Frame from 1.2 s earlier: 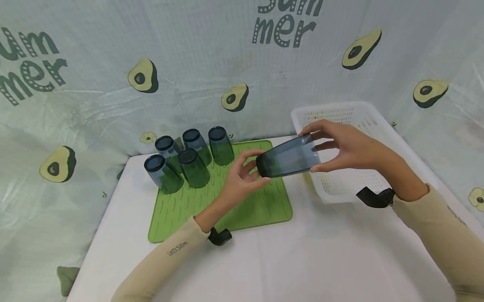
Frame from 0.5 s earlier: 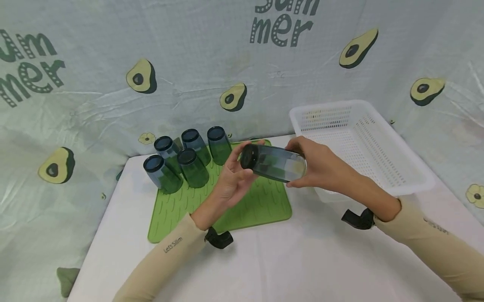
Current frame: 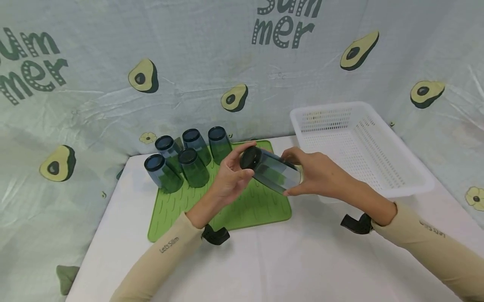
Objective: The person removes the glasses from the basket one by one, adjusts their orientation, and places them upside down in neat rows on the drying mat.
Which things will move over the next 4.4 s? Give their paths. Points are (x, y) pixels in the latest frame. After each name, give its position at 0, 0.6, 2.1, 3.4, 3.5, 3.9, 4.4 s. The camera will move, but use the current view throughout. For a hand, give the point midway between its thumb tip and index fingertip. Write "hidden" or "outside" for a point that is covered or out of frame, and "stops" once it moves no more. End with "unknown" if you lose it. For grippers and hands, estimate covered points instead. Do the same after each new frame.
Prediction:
translucent blue drinking glass: (271, 170) (267, 170) (243, 178) (230, 171) (229, 170) (229, 168) (228, 165)
left hand: (249, 157) (247, 153) (237, 164) (226, 154) stops
right hand: (280, 178) (275, 178) (287, 186) (311, 161) stops

